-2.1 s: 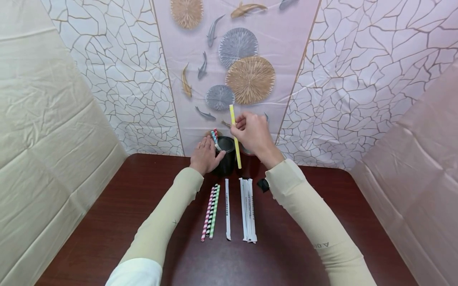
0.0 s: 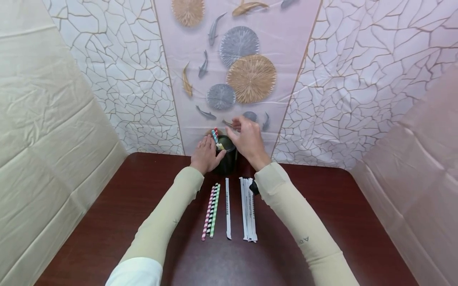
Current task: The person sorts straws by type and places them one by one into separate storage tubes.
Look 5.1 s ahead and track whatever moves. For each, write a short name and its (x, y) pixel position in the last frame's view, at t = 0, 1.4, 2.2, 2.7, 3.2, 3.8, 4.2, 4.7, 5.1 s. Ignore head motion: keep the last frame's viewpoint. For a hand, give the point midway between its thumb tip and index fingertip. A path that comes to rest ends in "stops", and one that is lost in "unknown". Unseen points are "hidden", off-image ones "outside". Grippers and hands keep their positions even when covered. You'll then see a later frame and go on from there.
green and white striped straw: (215, 210) (215, 210) (215, 210) (215, 210) (216, 210) (222, 209) (224, 208) (229, 208) (234, 206)
right hand: (233, 125) (233, 173) (224, 192) (223, 194) (223, 193) (224, 195) (226, 194) (232, 191) (236, 191)

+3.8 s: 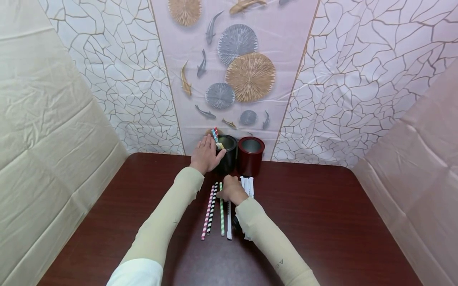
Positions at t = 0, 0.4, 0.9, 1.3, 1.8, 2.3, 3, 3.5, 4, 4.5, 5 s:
green and white striped straw: (222, 209) (224, 208) (229, 207) (234, 205) (241, 199) (247, 187) (247, 165) (245, 138) (237, 120) (232, 124) (222, 142)
right hand: (225, 194) (226, 193) (232, 191) (236, 190) (244, 185) (251, 175) (252, 150) (250, 126) (244, 113) (238, 117) (233, 125)

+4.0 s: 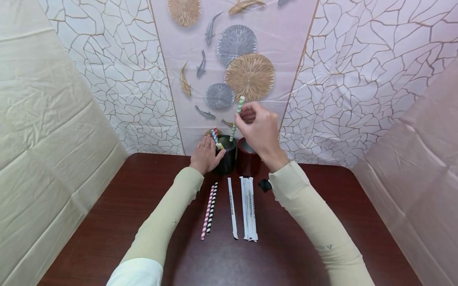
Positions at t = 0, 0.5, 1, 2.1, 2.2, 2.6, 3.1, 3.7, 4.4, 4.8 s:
green and white striped straw: (236, 120) (231, 124) (221, 142) stops
right hand: (243, 113) (237, 118) (232, 125) (231, 153) (230, 158) (227, 178) (222, 191) (222, 198) (220, 194) (222, 194)

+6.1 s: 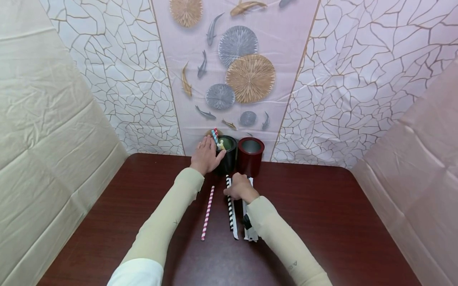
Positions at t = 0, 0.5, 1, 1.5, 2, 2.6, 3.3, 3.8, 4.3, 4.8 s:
black and white striped straw: (230, 203) (239, 194) (243, 183) (244, 169) (243, 144) (239, 117) (231, 120) (225, 144) stops
right hand: (232, 191) (240, 182) (245, 174) (246, 161) (250, 137) (245, 112) (236, 118) (232, 125) (237, 123) (236, 135)

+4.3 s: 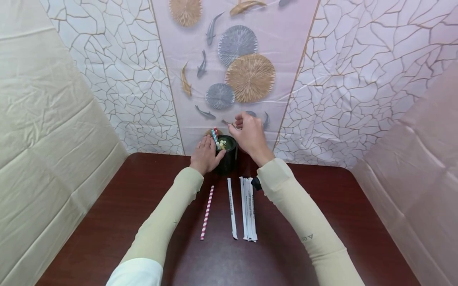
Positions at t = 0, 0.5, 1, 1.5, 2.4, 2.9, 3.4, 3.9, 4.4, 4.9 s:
pink and white striped straw: (208, 213) (208, 213) (208, 213) (208, 213) (207, 213) (212, 210) (217, 208) (231, 200) (242, 182) (244, 153)
right hand: (236, 123) (235, 135) (230, 164) (222, 190) (214, 202) (215, 199) (220, 197) (233, 190) (242, 173) (247, 145)

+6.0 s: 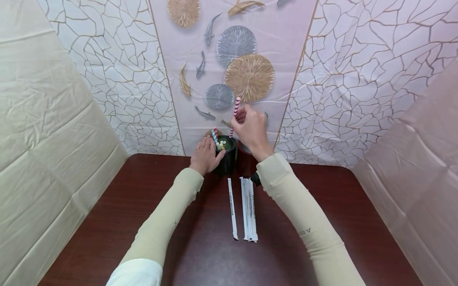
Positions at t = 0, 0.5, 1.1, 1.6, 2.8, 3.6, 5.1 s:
pink and white striped straw: (234, 118) (230, 126) (224, 147) stops
right hand: (239, 116) (234, 124) (237, 122) (252, 117) (261, 143) unknown

